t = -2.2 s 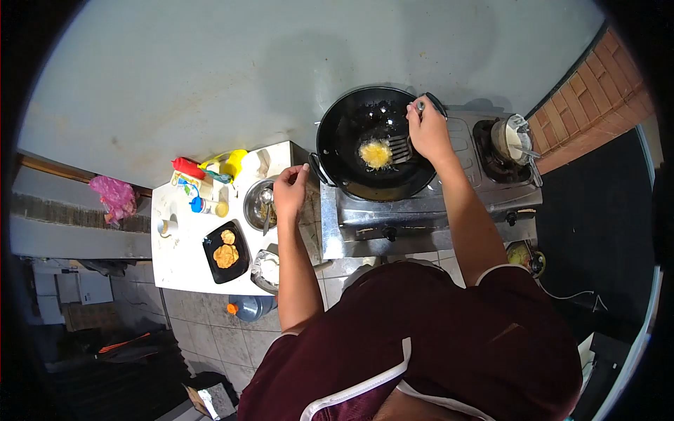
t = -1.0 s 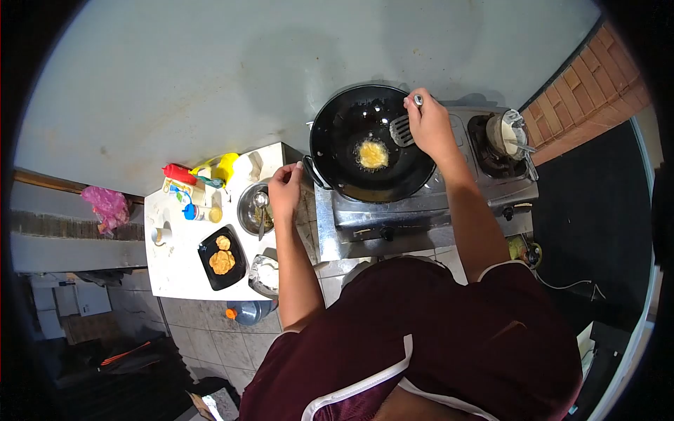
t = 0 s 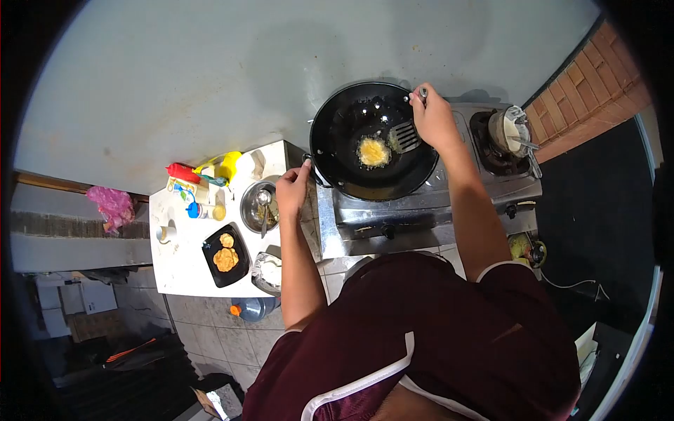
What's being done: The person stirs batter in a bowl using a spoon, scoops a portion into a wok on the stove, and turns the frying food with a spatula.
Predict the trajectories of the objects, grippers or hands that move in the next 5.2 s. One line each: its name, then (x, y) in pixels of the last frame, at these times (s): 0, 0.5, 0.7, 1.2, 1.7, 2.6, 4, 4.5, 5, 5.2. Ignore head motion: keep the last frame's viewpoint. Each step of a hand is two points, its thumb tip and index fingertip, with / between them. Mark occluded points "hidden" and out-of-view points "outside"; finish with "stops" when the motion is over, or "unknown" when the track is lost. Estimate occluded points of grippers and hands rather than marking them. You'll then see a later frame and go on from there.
slotted metal spatula: (408, 135) (400, 138) (399, 125) (399, 122) (402, 125) (400, 129) (399, 127) (400, 131) (392, 127) (401, 129)
right hand: (413, 94)/(417, 94) (401, 95)/(408, 95) (400, 91)/(406, 91) (402, 90)/(407, 89) (401, 93)/(407, 92) stops

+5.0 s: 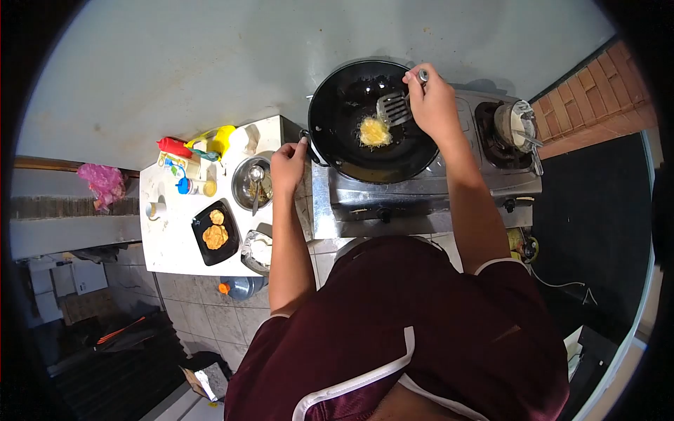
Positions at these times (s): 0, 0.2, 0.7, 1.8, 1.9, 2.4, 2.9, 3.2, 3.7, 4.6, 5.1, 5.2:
slotted metal spatula: (399, 107) (408, 110) (406, 112) (409, 115) (401, 113) (406, 106) (406, 118) (407, 115) (402, 106) (413, 100) (412, 111) (410, 112)
right hand: (409, 76)/(414, 76) (411, 76)/(417, 76) (412, 76)/(416, 76) (412, 76)/(418, 77) (411, 76)/(415, 77) (412, 77)/(417, 77) (412, 79)/(418, 79) (411, 79)/(416, 79) (409, 77)/(415, 77) (426, 84)/(430, 84) (417, 77)/(422, 76) (414, 74)/(419, 73)

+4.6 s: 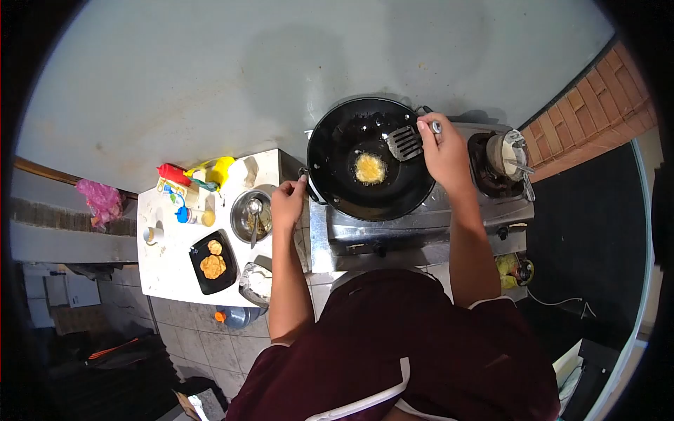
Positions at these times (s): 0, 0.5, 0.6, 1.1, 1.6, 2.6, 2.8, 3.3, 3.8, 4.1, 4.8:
slotted metal spatula: (409, 141) (408, 151) stops
right hand: (422, 125)/(425, 124) (413, 117)/(418, 116) (410, 114)/(415, 113) (407, 110)/(412, 110) (408, 110)/(413, 110) stops

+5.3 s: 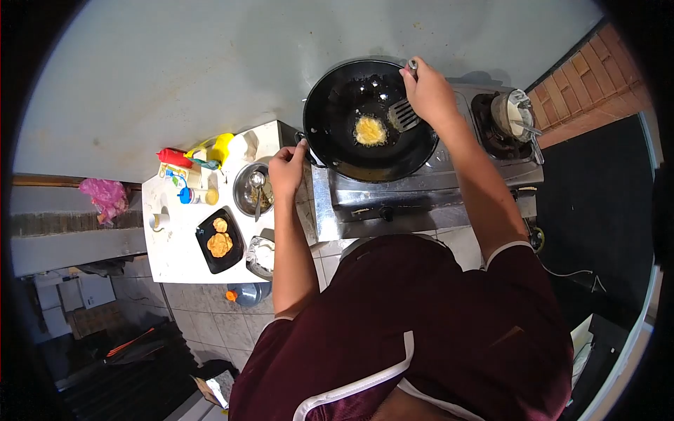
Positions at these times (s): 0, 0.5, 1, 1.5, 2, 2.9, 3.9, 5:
slotted metal spatula: (405, 114) (407, 114) (407, 114) (407, 114) (407, 113) (408, 113) (408, 113) (396, 102)
left hand: (302, 142)/(302, 156) (299, 141)/(298, 158) (288, 147)/(290, 158) (291, 150)/(289, 156) (291, 151)/(288, 154) (299, 143)/(298, 153) stops

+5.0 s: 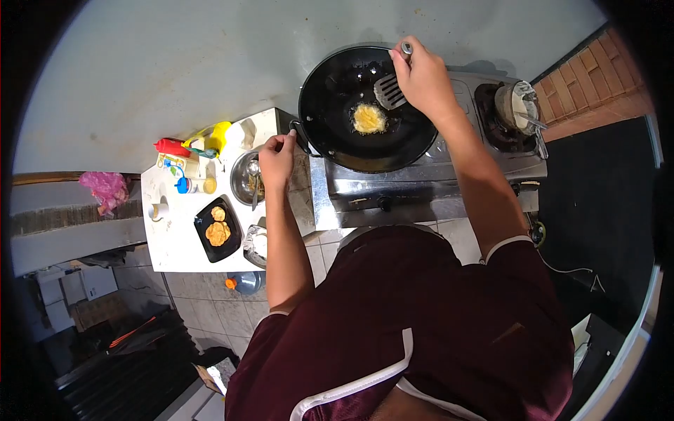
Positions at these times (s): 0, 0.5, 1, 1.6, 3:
slotted metal spatula: (394, 89) (402, 94) (400, 97) (395, 108) (395, 78)
left hand: (292, 131)/(291, 143) (293, 131)/(293, 143) (294, 131)/(293, 144) (293, 131)/(293, 143) (274, 132)/(282, 145)
right hand: (394, 54)/(400, 51) (399, 56)/(406, 54) (397, 55)/(403, 51) (409, 63)/(413, 63) (408, 60)/(413, 61)

